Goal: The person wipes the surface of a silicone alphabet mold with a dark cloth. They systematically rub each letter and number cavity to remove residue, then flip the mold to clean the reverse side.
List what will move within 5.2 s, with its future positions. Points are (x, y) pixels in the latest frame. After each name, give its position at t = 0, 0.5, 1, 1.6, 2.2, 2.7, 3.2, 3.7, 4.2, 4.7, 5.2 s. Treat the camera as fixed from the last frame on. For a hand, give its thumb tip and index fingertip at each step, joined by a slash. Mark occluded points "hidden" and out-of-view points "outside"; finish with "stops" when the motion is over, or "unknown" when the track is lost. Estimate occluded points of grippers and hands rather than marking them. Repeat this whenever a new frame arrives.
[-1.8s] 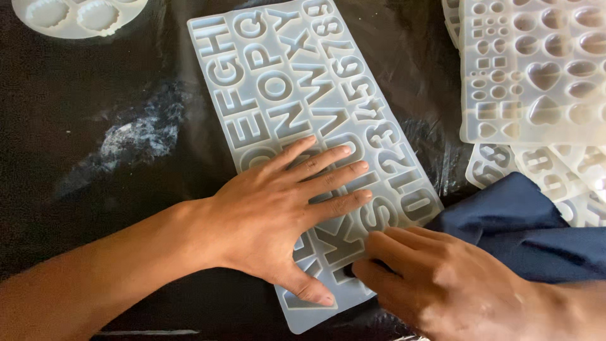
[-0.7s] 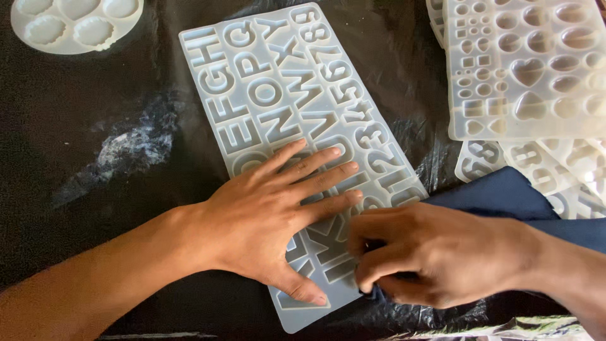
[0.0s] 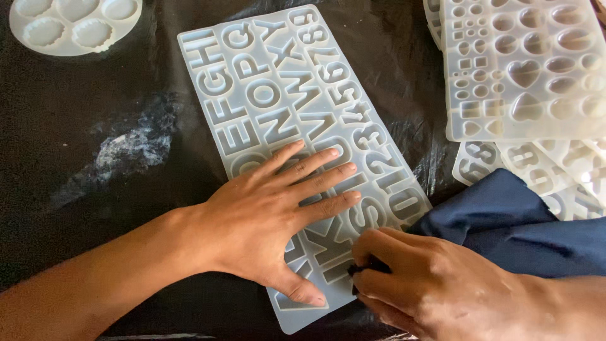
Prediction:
dark navy cloth: (500, 223) (506, 226) (507, 221) (497, 221) (495, 201) (487, 197) (488, 209) (484, 212) (490, 199) stops
left hand: (320, 305)/(358, 192) (323, 304)/(358, 192) (321, 308)/(361, 192) (339, 311)/(357, 186) (338, 314)/(356, 185) (338, 312)/(354, 185) (336, 314)/(355, 186) stops
right hand: (359, 297)/(378, 298) (347, 270)/(358, 274) (349, 266)/(352, 264) (348, 297)/(355, 289) (370, 274)/(387, 272) (381, 288)/(391, 289) (353, 288)/(368, 287) (337, 277)/(332, 273) (380, 288)/(379, 283) (359, 259)/(360, 256) (369, 265)/(366, 264)

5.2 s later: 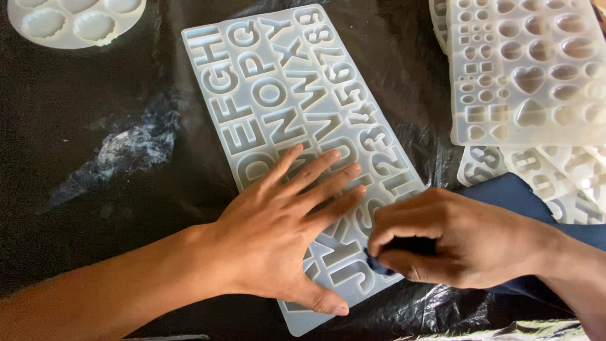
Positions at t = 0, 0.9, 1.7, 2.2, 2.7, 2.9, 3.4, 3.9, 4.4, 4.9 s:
dark navy cloth: (505, 204) (499, 219) (496, 215) (492, 221) (487, 222) (492, 221) (503, 220) (495, 204) (495, 202) (502, 210)
right hand: (379, 265)/(375, 265) (356, 291)/(352, 281) (357, 274)/(334, 244) (342, 292)/(342, 280) (362, 303)/(344, 288) (357, 291)/(355, 291) (364, 283)/(390, 288) (391, 293)/(377, 275) (391, 295)/(374, 293) (368, 289)/(371, 282)

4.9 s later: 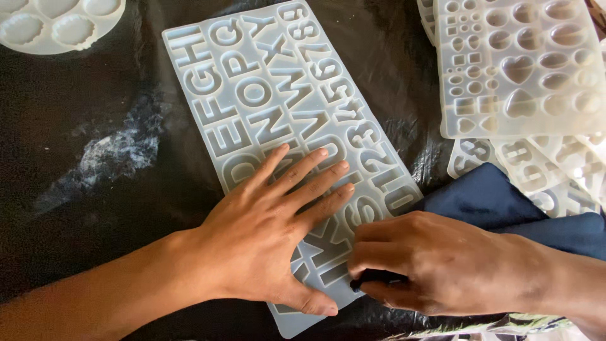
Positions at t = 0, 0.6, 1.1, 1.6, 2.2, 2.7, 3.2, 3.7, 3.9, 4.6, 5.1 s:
dark navy cloth: (488, 207) (497, 217) (482, 212) (463, 205) (435, 210) (444, 209) (439, 213) (441, 207) (445, 205) (447, 200) (435, 200)
left hand: (332, 318)/(350, 187) (334, 317)/(348, 186) (333, 317)/(334, 169) (302, 265)/(320, 169) (301, 274)/(322, 171) (300, 285)/(324, 169) (299, 290)/(326, 170) (302, 288)/(325, 167) (299, 286)/(323, 166) (303, 281)/(320, 164) (329, 306)/(316, 163)
right hand: (356, 290)/(358, 283) (358, 265)/(369, 262) (336, 269)/(339, 270) (322, 232)/(314, 222) (316, 267)/(304, 260) (320, 265)/(315, 264) (312, 263)/(310, 255) (334, 274)/(313, 258) (341, 269)/(318, 260) (333, 267)/(333, 251) (322, 267)/(308, 258)

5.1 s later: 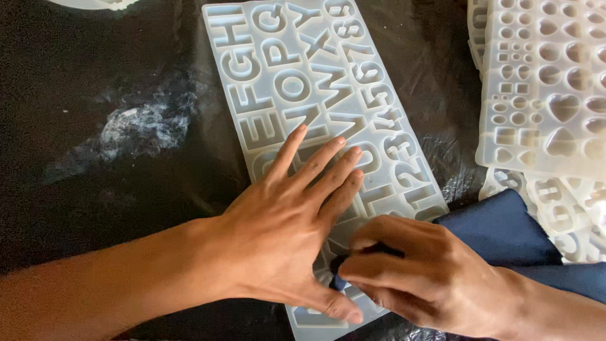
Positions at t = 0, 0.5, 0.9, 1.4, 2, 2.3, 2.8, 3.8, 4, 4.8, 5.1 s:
dark navy cloth: (504, 237) (510, 237) (521, 230) (509, 242) (505, 247) (498, 246) (506, 251) (502, 253) (500, 249) (509, 248) (500, 250)
right hand: (365, 288)/(344, 274) (373, 276)/(378, 277) (406, 226)/(388, 237) (347, 264)/(336, 226) (344, 266)/(341, 260) (347, 253)/(343, 240) (329, 276)/(340, 267) (350, 276)/(332, 251) (355, 277)/(334, 255) (378, 251)/(379, 226) (346, 270)/(335, 236)

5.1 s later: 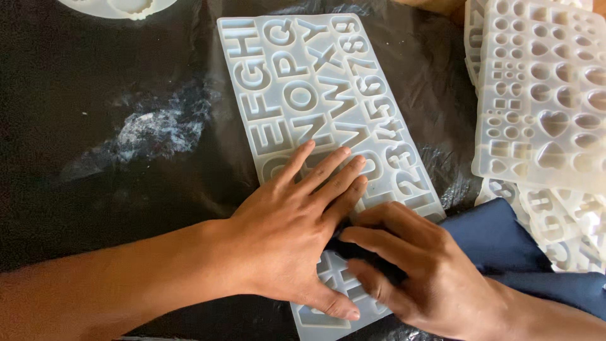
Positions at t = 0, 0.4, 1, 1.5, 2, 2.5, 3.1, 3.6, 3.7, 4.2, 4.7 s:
dark navy cloth: (494, 248) (495, 250) (490, 250) (495, 243) (502, 244) (503, 245) (513, 243) (516, 240) (516, 240) (515, 235) (517, 235)
left hand: (355, 321)/(362, 179) (353, 322)/(362, 180) (355, 322)/(365, 176) (356, 321)/(365, 175) (356, 319)/(365, 176) (356, 318)/(361, 178) (356, 318)/(366, 179) (355, 320)/(367, 179) (354, 317)/(369, 181) (340, 302)/(355, 222) (343, 300)/(358, 238)
right hand: (351, 267)/(341, 236) (351, 243)/(346, 230) (356, 281)/(338, 251) (365, 273)/(336, 252) (380, 255)/(382, 266) (366, 242)/(358, 232) (390, 247)/(359, 224) (407, 240)/(369, 244) (408, 237)/(364, 235) (399, 244)/(358, 230) (408, 222)/(388, 218)

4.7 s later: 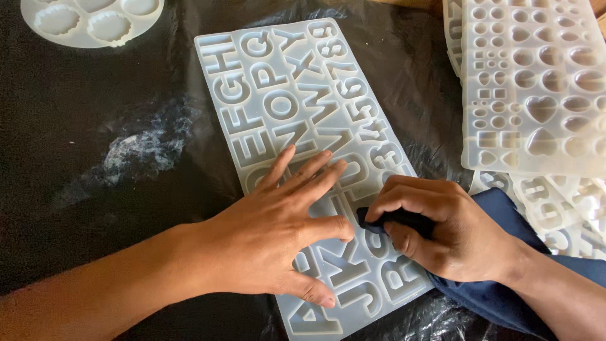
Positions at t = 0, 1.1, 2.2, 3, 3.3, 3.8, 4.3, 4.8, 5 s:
dark navy cloth: (494, 229) (491, 232) (472, 237) (465, 248) (460, 243) (447, 246) (452, 243) (461, 248) (464, 242)
left hand: (330, 307)/(342, 242) (330, 307)/(347, 221) (301, 323)/(342, 182) (284, 294)/(330, 162) (281, 296)/(329, 163) (267, 296)/(328, 163) (269, 299)/(328, 164) (270, 298)/(328, 161) (286, 290)/(328, 158)
right hand: (387, 224)/(368, 221) (373, 258)/(343, 254) (348, 254)/(350, 237) (322, 275)/(303, 263) (316, 266)/(317, 271) (315, 264)/(284, 248) (317, 277)/(285, 264) (334, 263)/(326, 263) (330, 264)/(339, 268)

